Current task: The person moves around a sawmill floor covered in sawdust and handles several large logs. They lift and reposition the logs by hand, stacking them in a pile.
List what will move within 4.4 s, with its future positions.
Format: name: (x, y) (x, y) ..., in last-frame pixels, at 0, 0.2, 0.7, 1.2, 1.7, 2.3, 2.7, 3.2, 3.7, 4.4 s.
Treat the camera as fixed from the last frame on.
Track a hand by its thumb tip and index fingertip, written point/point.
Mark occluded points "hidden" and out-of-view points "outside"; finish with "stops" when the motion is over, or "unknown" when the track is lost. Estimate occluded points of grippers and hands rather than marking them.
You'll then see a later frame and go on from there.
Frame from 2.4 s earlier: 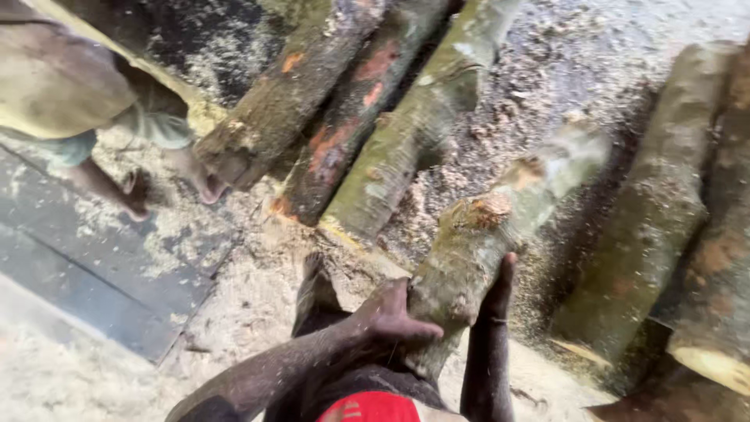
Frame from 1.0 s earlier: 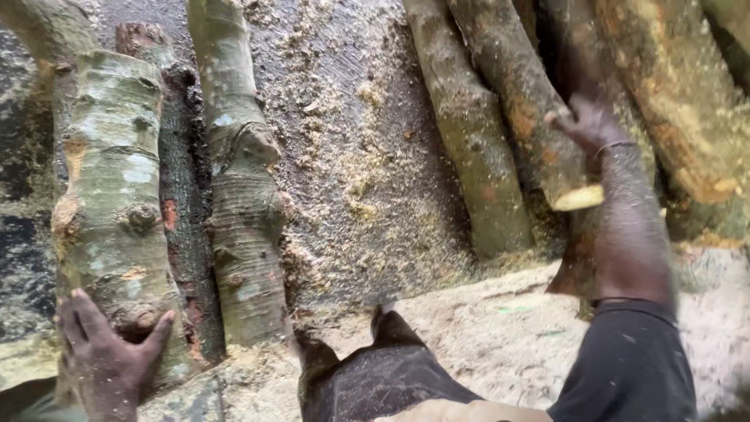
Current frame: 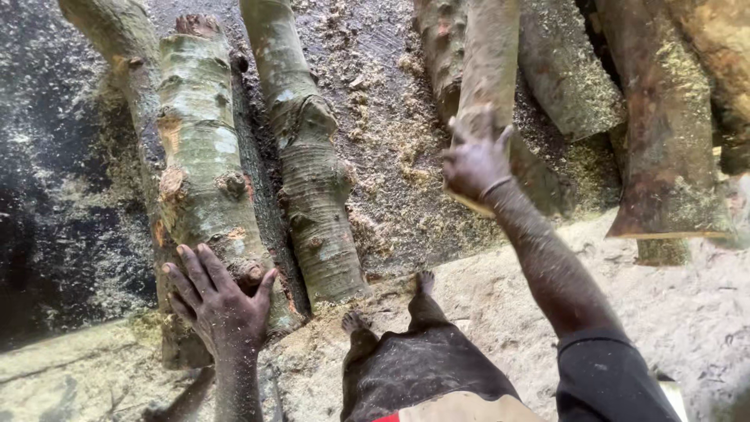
slim grey-brown log with reddish patches: (486, 82) (455, 97) (364, 101) stops
curved brown log with rough flaking bark: (717, 59) (717, 59) (717, 59) (717, 59) (702, 42) (686, 31) (681, 11) (685, 14) (680, 12) (621, 16)
left hand: (274, 272)/(196, 247) (274, 273)/(194, 249) (265, 268)/(181, 250) (365, 239)/(311, 222) (353, 243)/(303, 229) (343, 254)/(305, 237) stops
right hand: (447, 167)/(444, 160) (413, 224)/(412, 219) (468, 253)/(458, 232) outside outside outside/(734, 129) outside/(742, 117) outside/(743, 107) outside/(739, 113) outside

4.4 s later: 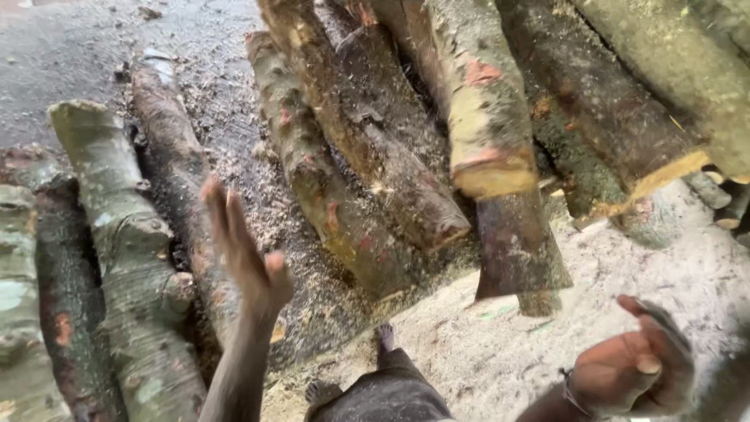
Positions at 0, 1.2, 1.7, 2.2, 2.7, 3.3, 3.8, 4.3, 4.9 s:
curved brown log with rough flaking bark: (357, 129) (359, 124) (290, 165) (229, 191) (257, 188) (286, 252) (286, 252) (289, 265) (272, 248)
pale green bumpy log with red patches: (480, 94) (480, 94) (480, 94) (480, 94) (514, 96) (383, 206) (350, 256) stops
left hand: (276, 254)/(232, 199) (469, 211)/(451, 185) (262, 235)/(288, 224) (244, 315)/(232, 301) (320, 267)/(283, 248) (266, 284)/(247, 262) (222, 339)/(194, 319) (200, 359)/(163, 340) (213, 362)/(179, 332)
right hand: (654, 348)/(639, 315) (464, 211)/(450, 198) (328, 251)/(312, 241) (329, 326)/(304, 302) (540, 123)/(556, 105) (416, 245)/(407, 234) (359, 308)/(342, 301) (372, 293)/(326, 292) (353, 305)/(351, 275)

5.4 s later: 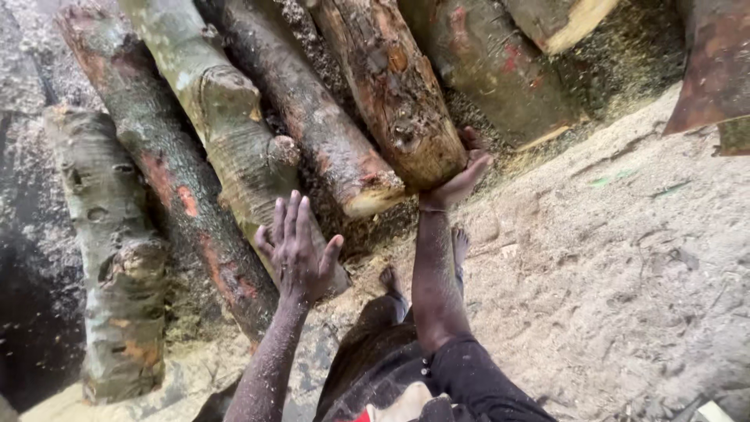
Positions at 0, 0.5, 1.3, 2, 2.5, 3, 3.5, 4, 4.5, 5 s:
curved brown log with rough flaking bark: (387, 88) (381, 54) stops
left hand: (336, 234)/(301, 198) (312, 232)/(304, 175) (396, 182)/(440, 111) (426, 159)/(481, 83) (474, 130)/(519, 84) (507, 79)/(525, 31) (479, 116)/(492, 53) (398, 91)/(327, 85) outside (302, 73)/(243, 57)
right hand: (510, 152)/(488, 116) (538, 185)/(504, 141) (426, 166)/(430, 113) (422, 139)/(449, 82) (507, 99)/(498, 27) (497, 83)/(488, 22) (471, 77)/(458, 21) (540, 16)/outside (483, 113)/(473, 73) (493, 107)/(478, 82)

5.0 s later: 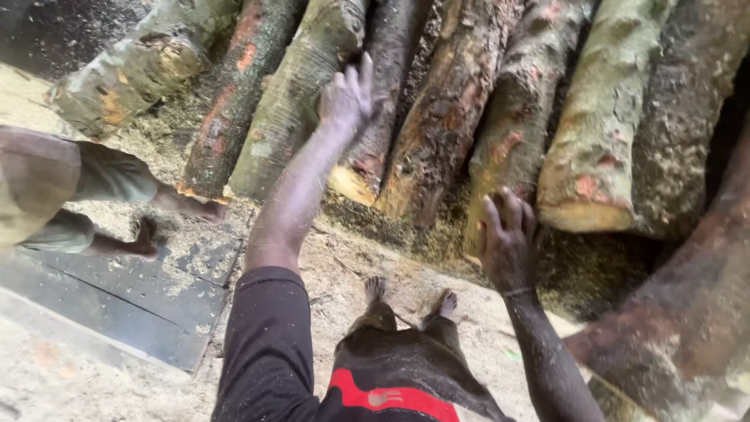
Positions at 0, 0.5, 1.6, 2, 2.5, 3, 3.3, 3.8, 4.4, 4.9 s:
left hand: (397, 75)/(374, 27) (407, 64)/(368, 11) (301, 47)/(251, 12) (312, 108)/(272, 72) (403, 145)/(374, 116) (391, 154)/(368, 126) (406, 163)/(388, 127) (434, 174)/(441, 110) (571, 283)/(583, 190) outside
right hand: (480, 224)/(488, 199) (483, 228)/(491, 207) (495, 224)/(501, 199) (512, 272)/(534, 233) outside outside outside outside outside outside

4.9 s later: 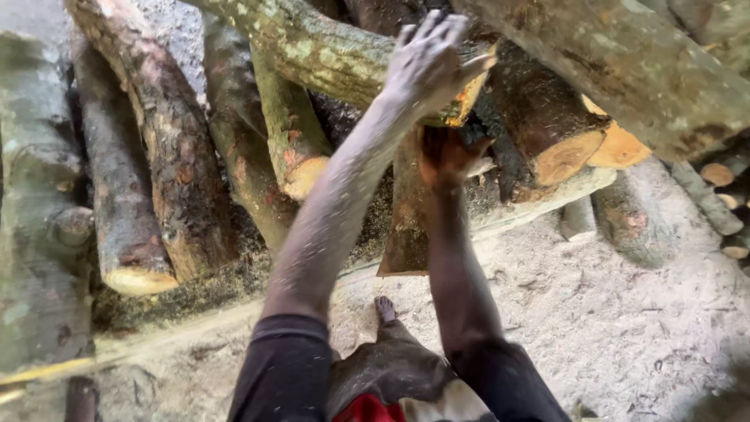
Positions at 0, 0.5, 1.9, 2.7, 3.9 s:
bent green log with dark craggy bark: (334, 53) (207, 108) (172, 183) stops
long straight smooth grey-green log: (609, 64) hidden (377, 182) (279, 190) (258, 197)
stout brown log with orange cut end: (541, 117) (541, 117) (541, 117) (541, 117) (540, 87)
left hand: (488, 65)/(458, 13) (227, 236)/(207, 144) (415, 313)/(372, 262) (243, 337)/(272, 307) (257, 368)/(232, 346)
right hand: (494, 135)/(438, 107) (405, 170)/(370, 125) (479, 308)/(466, 253) (222, 408)/(186, 394) (592, 116)/(584, 92)

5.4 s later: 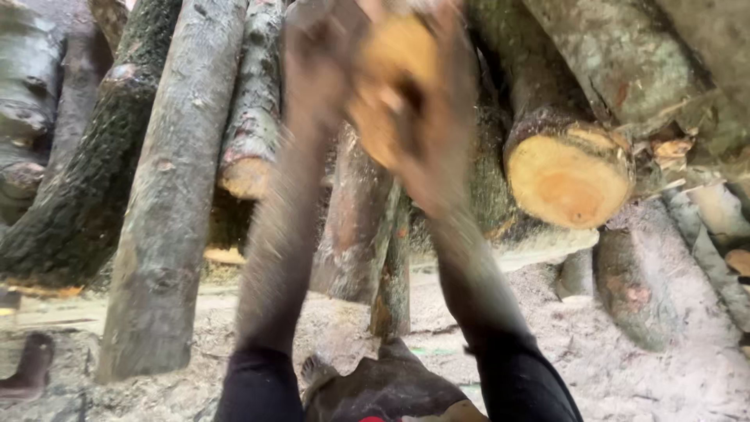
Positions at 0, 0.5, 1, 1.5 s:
stout brown log with orange cut end: (393, 76) (425, 137) stops
left hand: (372, 33)/(372, 16) (496, 276)/(496, 259) (348, 176)/(305, 132) (147, 271)/(57, 252)
right hand: (405, 92)/(432, 45) (518, 260)/(528, 234) (515, 26)/outside (306, 112)/(286, 56)

